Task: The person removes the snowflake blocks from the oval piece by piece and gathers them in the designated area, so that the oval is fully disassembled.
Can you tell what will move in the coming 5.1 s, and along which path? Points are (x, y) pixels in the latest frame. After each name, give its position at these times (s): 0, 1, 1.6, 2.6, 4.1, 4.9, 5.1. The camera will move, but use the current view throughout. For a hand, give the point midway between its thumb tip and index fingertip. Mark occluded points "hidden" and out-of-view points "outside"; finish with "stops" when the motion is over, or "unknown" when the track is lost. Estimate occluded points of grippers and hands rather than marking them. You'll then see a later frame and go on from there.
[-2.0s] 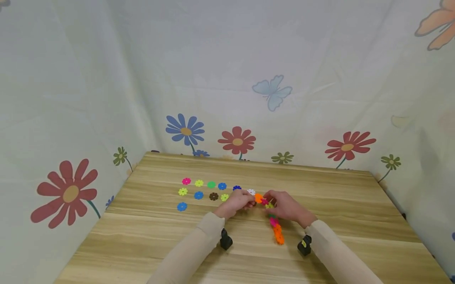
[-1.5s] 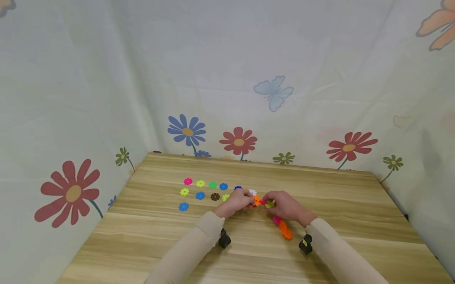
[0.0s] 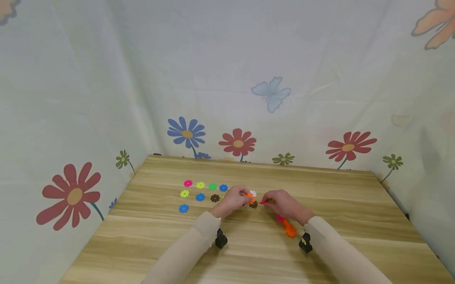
orange snowflake block: (251, 197) (223, 203) (209, 212) (200, 209) stops
left hand: (247, 197) (221, 201) (207, 212) (198, 209) (243, 201) (253, 203) (252, 202)

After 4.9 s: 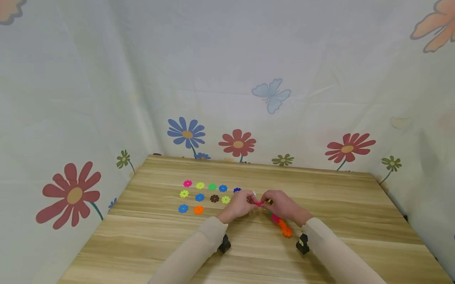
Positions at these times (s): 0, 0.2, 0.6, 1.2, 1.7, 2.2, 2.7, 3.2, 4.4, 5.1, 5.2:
pink snowflake block: (259, 204) (259, 204) (256, 203) (255, 204) (255, 203) (253, 200) (240, 201) (226, 199) (214, 210) stops
left hand: (252, 204) (251, 203) (250, 202) (251, 205) (251, 204) (250, 202) (238, 201) (225, 198) (212, 210) (219, 206) (223, 204)

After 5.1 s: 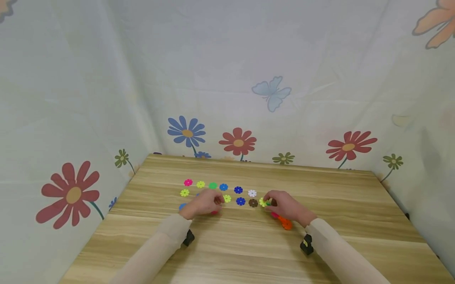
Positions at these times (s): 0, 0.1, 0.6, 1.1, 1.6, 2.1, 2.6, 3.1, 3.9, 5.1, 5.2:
chain of interlocked snowflake blocks: (283, 221) (282, 220) (283, 220) (282, 219) (282, 219) (273, 206) stops
yellow snowflake block: (263, 202) (262, 202) (262, 203) (261, 205) (260, 205) (259, 205) (256, 207) (256, 208) (254, 206) (248, 200) (244, 200)
pink snowflake block: (275, 215) (275, 215) (274, 215) (273, 216) (273, 215) (271, 211) (269, 207) (269, 208) (267, 206) stops
left hand: (219, 205) (224, 203) (242, 204) (252, 203) (253, 204) (251, 204) (250, 206) (253, 207) (250, 204) (245, 199) (242, 198)

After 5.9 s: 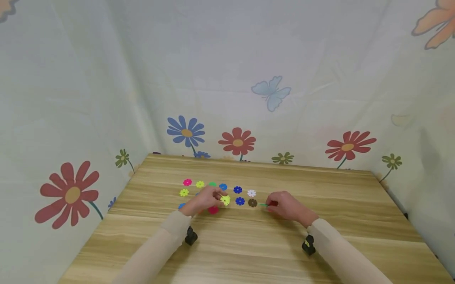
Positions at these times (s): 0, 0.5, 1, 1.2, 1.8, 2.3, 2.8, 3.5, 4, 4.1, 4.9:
yellow snowflake block: (225, 200) (226, 210) stops
left hand: (222, 198) (223, 209) (225, 210) (224, 209) (236, 205) (251, 204) (253, 205) (251, 201) (249, 201) (249, 201) (253, 201)

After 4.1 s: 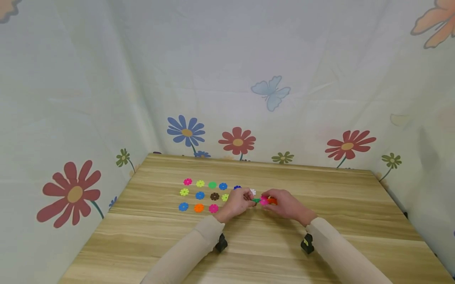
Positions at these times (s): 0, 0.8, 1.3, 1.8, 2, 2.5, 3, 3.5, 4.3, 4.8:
green snowflake block: (257, 200) (256, 199) (253, 200) (242, 195) (239, 195) (240, 210) (242, 213) stops
left hand: (249, 201) (253, 200) (250, 200) (239, 195) (237, 195) (237, 209) (238, 212) (239, 208) (252, 201) (252, 202)

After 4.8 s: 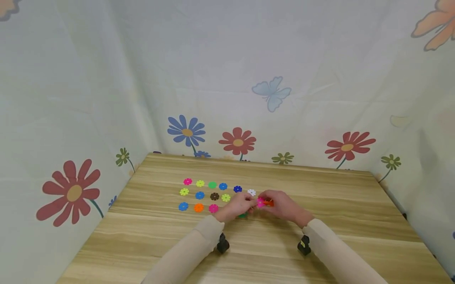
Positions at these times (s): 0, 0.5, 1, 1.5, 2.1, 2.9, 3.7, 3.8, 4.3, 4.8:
chain of interlocked snowflake blocks: (268, 203) (270, 201) (270, 202) (268, 202) (271, 203) (280, 204) (281, 205) (281, 205) (278, 203) (275, 202)
pink snowflake block: (260, 203) (258, 202) (258, 203) (256, 203) (252, 201) (246, 208) (255, 214) (255, 215) stops
left hand: (252, 202) (250, 201) (252, 203) (253, 201) (248, 198) (244, 206) (251, 214) (252, 215) (253, 214) (253, 210)
right hand: (254, 203) (258, 203) (259, 203) (257, 204) (260, 204) (268, 206) (269, 206) (269, 206) (268, 204) (265, 203)

